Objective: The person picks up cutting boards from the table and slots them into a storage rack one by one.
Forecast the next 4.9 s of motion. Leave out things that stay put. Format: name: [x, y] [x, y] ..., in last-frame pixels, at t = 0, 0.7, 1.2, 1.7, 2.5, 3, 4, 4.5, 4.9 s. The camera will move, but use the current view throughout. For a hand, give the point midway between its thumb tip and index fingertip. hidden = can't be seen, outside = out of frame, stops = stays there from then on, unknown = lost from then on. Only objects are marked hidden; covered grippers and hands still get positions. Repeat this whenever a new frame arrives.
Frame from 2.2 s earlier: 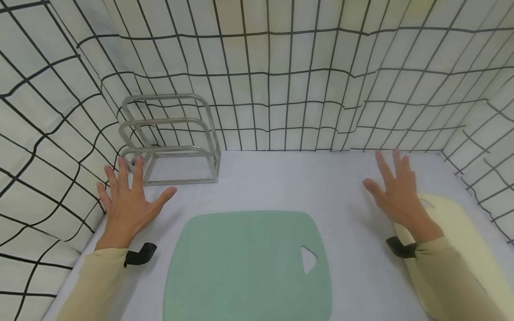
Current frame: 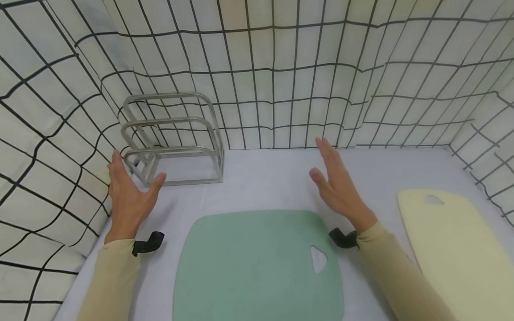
left hand: [132, 164] [136, 164] [134, 165] [130, 163] [126, 162] [125, 156] stops
right hand: [302, 154] [296, 159] [292, 161] [291, 163] [288, 166] [283, 161] [258, 155] [246, 155] [238, 157]

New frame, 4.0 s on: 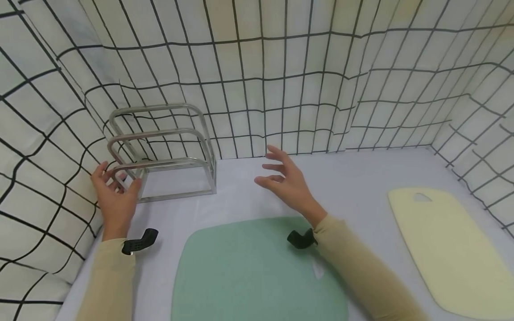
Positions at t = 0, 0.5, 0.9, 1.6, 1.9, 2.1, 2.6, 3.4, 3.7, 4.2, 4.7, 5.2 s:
left hand: [115, 170] [115, 170] [115, 171] [115, 173] [116, 173] [116, 174] [118, 174] [117, 178] [118, 180] [117, 178] [117, 171] [116, 169]
right hand: [252, 163] [240, 163] [232, 165] [218, 169] [214, 170] [209, 170] [204, 171] [203, 174] [203, 174] [202, 171] [202, 168] [202, 167]

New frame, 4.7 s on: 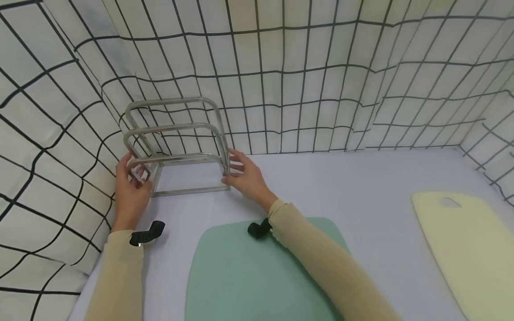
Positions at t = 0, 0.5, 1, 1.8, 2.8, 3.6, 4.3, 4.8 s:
left hand: [132, 166] [131, 163] [132, 163] [137, 165] [137, 168] [140, 170] [144, 172] [147, 173]

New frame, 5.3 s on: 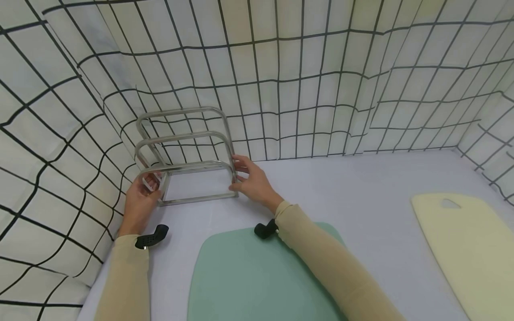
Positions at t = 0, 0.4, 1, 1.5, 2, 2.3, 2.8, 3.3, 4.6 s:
right hand: [222, 172] [224, 172] [226, 172] [227, 172] [228, 172] [228, 172] [228, 172] [228, 172] [230, 164]

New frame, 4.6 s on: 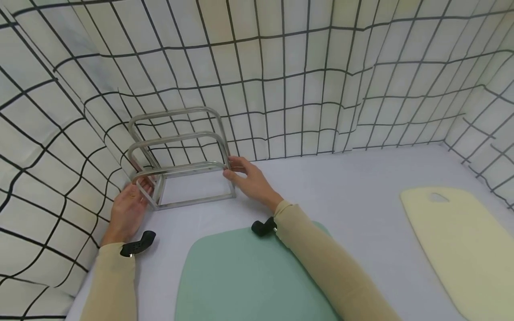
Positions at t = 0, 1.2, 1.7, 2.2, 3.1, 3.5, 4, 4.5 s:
metal wire storage rack: [182, 158] [181, 158] [183, 158] [185, 157] [189, 157] stops
left hand: [134, 186] [135, 184] [133, 188] [137, 185] [140, 190] [143, 188] [145, 178] unknown

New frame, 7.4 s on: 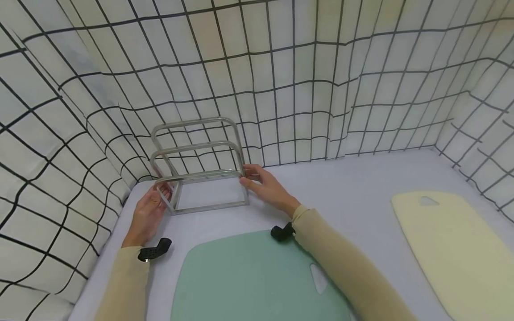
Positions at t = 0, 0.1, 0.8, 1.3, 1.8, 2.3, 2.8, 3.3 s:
left hand: [153, 196] [154, 196] [159, 190] [157, 184] stops

